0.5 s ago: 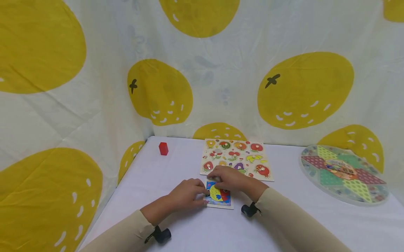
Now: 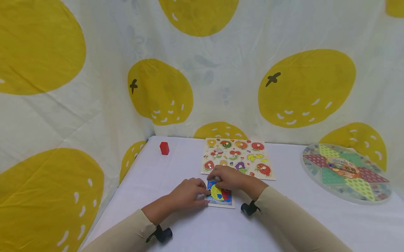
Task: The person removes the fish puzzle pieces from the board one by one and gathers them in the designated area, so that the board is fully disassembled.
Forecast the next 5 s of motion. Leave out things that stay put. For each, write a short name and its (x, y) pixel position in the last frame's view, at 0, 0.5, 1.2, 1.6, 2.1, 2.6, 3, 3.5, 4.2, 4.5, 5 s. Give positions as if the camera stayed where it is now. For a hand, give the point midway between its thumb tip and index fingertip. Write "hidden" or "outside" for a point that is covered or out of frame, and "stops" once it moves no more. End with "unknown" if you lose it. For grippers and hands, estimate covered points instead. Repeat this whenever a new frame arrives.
blue puzzle corner piece with yellow patch: (212, 184) (212, 183) (212, 182) (225, 181) (240, 184) stops
left hand: (213, 201) (213, 202) (213, 202) (213, 202) (214, 202) (214, 202) (214, 202) (214, 202) (219, 203) stops
right hand: (214, 185) (214, 185) (214, 179) (227, 176) (242, 181) (241, 182) (241, 183) (240, 181) (229, 182) (223, 183) (220, 187)

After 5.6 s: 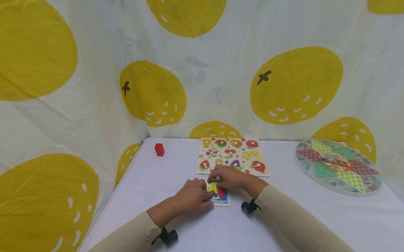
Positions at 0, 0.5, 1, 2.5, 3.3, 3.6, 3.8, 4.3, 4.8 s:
blue, yellow and red puzzle edge piece: (214, 184) (214, 184) (214, 184) (214, 184) (238, 181) (244, 182) (244, 183) (244, 183) hidden
left hand: (218, 202) (218, 202) (218, 202) (218, 202) (217, 201) (218, 201) (218, 201) (221, 202) (226, 203)
right hand: (216, 186) (216, 186) (215, 186) (216, 181) (240, 180) (246, 181) (245, 181) (245, 181) (231, 181)

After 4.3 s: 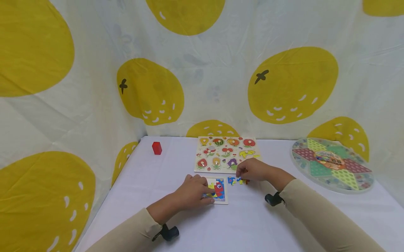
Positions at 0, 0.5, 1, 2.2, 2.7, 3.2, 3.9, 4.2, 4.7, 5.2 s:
puzzle corner piece with fish eye: (220, 183) (220, 183) (220, 183) (220, 184) (220, 184) (227, 181) (255, 181) stops
right hand: (242, 179) (229, 180) (221, 181) (221, 184) (219, 180) (228, 177) (254, 178) (255, 179) (253, 179) (232, 177)

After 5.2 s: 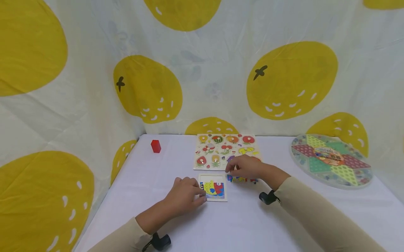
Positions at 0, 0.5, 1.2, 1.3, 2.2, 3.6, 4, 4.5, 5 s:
puzzle edge piece with black fish tail: (204, 185) (204, 185) (204, 185) (204, 185) (203, 186) (204, 183) (217, 183) (231, 185) (231, 187)
right hand: (231, 175) (208, 184) (208, 187) (208, 186) (209, 188) (208, 182) (220, 181) (234, 183) (235, 185)

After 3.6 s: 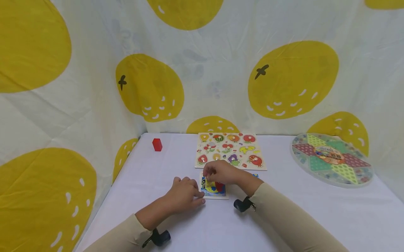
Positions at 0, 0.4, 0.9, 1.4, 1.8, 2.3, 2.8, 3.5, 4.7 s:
puzzle edge piece with black fish tail: (206, 181) (218, 181) (232, 183) (232, 185) stops
left hand: (209, 202) (209, 202) (209, 201) (209, 201) (209, 200) (210, 200) (211, 200) (215, 200) (218, 203)
right hand: (209, 180) (221, 179) (235, 181) (236, 184) (236, 181) (233, 179) (223, 182) (215, 188) (216, 187)

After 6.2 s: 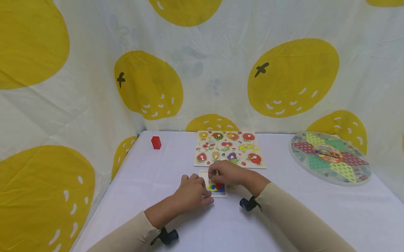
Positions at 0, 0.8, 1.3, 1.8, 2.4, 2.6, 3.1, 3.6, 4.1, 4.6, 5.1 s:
yellow fish-body puzzle piece: (215, 179) (238, 182) (243, 184) stops
left hand: (217, 201) (217, 202) (217, 202) (217, 202) (218, 200) (218, 200) (219, 199) (225, 201) stops
right hand: (214, 181) (240, 180) (244, 181) (244, 182) (232, 179) (222, 183) stops

